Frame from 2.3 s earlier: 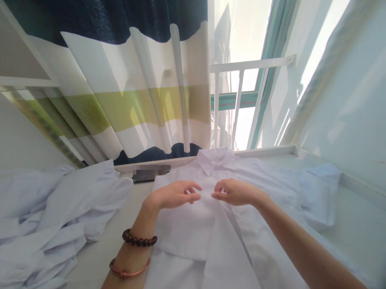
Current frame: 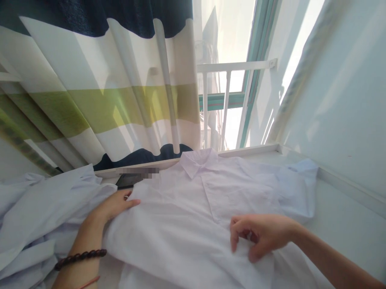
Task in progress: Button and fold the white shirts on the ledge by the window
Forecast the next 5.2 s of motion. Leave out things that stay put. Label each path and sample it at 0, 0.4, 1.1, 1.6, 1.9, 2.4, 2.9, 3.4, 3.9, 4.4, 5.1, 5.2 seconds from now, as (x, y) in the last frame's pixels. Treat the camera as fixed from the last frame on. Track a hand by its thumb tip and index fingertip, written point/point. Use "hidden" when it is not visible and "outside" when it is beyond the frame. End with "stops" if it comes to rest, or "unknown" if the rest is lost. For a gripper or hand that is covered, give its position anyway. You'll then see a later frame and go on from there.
white collared long-sleeved shirt: (214, 229) (213, 231) (215, 231) (217, 232) (216, 232) (219, 227) (215, 221) (214, 213) (210, 200) (210, 203) (209, 206) (209, 206)
left hand: (144, 198)/(140, 198) (147, 184)/(141, 184) (149, 185)/(145, 192) (157, 187)/(150, 189) (158, 187)/(147, 185) (204, 197)/(203, 188) (202, 205)/(203, 192) (186, 162)/(183, 161) (186, 154)/(185, 155) (186, 152)/(183, 153) (186, 157)/(186, 156) (186, 158)/(186, 156)
right hand: (254, 272)/(233, 251) (261, 269)/(250, 248) (303, 277)/(293, 255) (299, 244)/(303, 231) (298, 244)/(303, 235) (248, 185)/(256, 188) (222, 184)/(223, 174) (214, 153)/(216, 153) (210, 148)/(211, 146) (211, 148)/(210, 147) (210, 151)/(210, 154) (210, 152)/(211, 154)

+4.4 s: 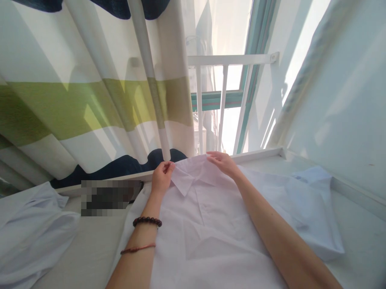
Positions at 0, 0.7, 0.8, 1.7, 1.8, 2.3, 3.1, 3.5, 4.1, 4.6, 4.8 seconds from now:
white collared long-sleeved shirt: (208, 234) (208, 239) (208, 238) (208, 238) (207, 238) (208, 239) (207, 237) (207, 237) (205, 233) (205, 246) (204, 240)
left hand: (177, 163)/(174, 163) (178, 169)/(178, 166) (177, 169)/(178, 167) (187, 167)/(190, 166) (188, 167)/(190, 164) (185, 168)/(189, 167) (181, 169)/(178, 161) (172, 167)/(172, 165) (181, 177)/(179, 168) (182, 183)/(177, 173) (172, 173)/(169, 166)
right hand: (208, 157)/(206, 155) (207, 162)/(208, 164) (207, 162)/(208, 164) (201, 164)/(199, 167) (200, 164)/(197, 165) (199, 166)/(195, 167) (204, 167)/(200, 162) (211, 160)/(208, 161) (204, 170)/(203, 161) (202, 178)/(202, 167) (209, 163)/(209, 157)

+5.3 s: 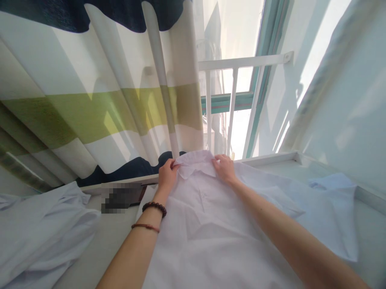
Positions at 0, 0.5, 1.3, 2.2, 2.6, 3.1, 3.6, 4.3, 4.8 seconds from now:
white collared long-sleeved shirt: (211, 233) (213, 246) (218, 272) (216, 264) (204, 256) (208, 265) (210, 264) (215, 270) (218, 283)
left hand: (178, 163)/(177, 162) (182, 175)/(178, 161) (195, 217)/(190, 198) (247, 242)/(242, 216) (236, 239)/(233, 212) (235, 240)/(231, 213) (221, 227)/(219, 207) (165, 229)/(167, 211) (131, 237)/(122, 245)
right hand: (213, 157)/(211, 158) (211, 172)/(212, 159) (213, 208)/(214, 191) (313, 186)/(314, 179) (295, 208)/(295, 188) (304, 267)/(324, 278) (305, 255)/(320, 264) (294, 231)/(305, 237) (292, 211)/(310, 231)

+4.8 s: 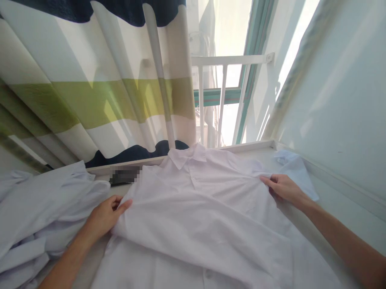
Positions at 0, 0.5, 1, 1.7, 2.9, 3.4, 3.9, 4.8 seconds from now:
white collared long-sleeved shirt: (202, 225) (199, 223) (194, 213) (194, 219) (212, 215) stops
left hand: (136, 200)/(128, 207) (146, 178)/(144, 182) (143, 181)/(144, 184) (127, 198)/(125, 200) (168, 206)/(165, 190) (167, 194)/(160, 181) (164, 201)/(155, 187) (190, 185)/(192, 181)
right hand: (259, 178)/(269, 190) (196, 169)/(203, 174) (162, 166)/(160, 164) (156, 187)/(162, 174) (174, 201)/(177, 184) (176, 199)/(179, 183) (161, 177)/(160, 170) (210, 163)/(205, 156)

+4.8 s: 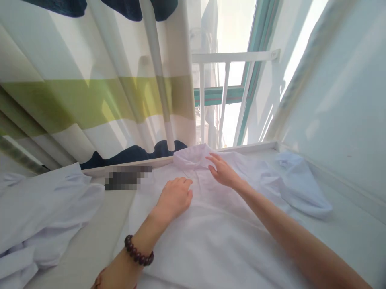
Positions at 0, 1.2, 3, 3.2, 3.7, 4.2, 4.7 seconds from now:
white collared long-sleeved shirt: (211, 225) (220, 209) (234, 205) (228, 209) (211, 223) (208, 229) (210, 233)
left hand: (189, 190)/(191, 185) (248, 183)/(252, 176) (241, 180)/(247, 184) (209, 169)/(223, 187) (204, 230)/(209, 207) (187, 278)/(201, 240) outside
right hand: (211, 167)/(205, 159) (359, 122)/(356, 123) (363, 113)/(359, 119) (258, 183)/(262, 181) (230, 201)/(230, 202) (210, 200)/(208, 202) (237, 194)/(230, 189)

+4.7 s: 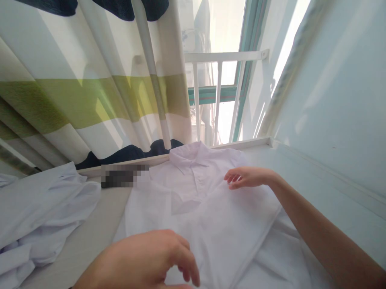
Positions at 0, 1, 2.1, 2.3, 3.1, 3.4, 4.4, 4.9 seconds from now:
white collared long-sleeved shirt: (205, 223) (207, 231) (207, 229) stops
left hand: outside outside/(181, 281) outside outside outside outside (170, 245)/(162, 246) (171, 216)/(168, 212)
right hand: (230, 187)/(225, 182) (198, 258)/(201, 255) (210, 272)/(210, 271) (225, 269)/(219, 268) outside outside (223, 201)/(218, 196) (231, 179)/(227, 172)

